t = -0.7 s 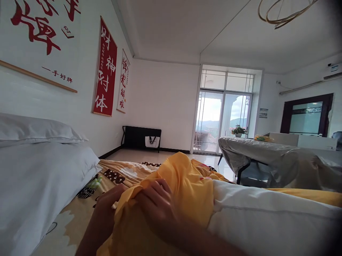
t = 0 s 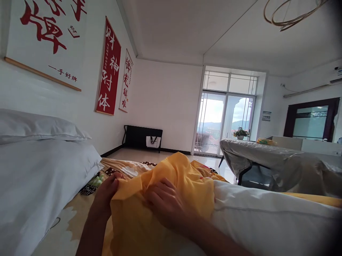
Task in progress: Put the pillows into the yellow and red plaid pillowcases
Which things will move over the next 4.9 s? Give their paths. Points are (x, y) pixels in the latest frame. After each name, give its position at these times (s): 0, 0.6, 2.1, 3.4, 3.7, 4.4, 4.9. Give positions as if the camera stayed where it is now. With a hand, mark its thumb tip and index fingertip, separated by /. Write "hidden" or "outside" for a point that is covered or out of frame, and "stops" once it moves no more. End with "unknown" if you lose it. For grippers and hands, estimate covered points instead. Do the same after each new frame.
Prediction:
yellow pillowcase: (160, 199) (157, 203) (159, 206) (154, 209) (155, 209) (156, 218) (154, 221)
left hand: (121, 178)/(120, 179) (125, 180)/(123, 177) (129, 183)/(129, 184) (119, 185)/(114, 194) (122, 194)/(122, 179) unknown
right hand: (145, 200)/(148, 205) (162, 163)/(165, 171) (148, 171)/(153, 172) (147, 177)/(151, 182) (145, 168)/(149, 178) (135, 190)/(129, 181) (138, 180)/(131, 186)

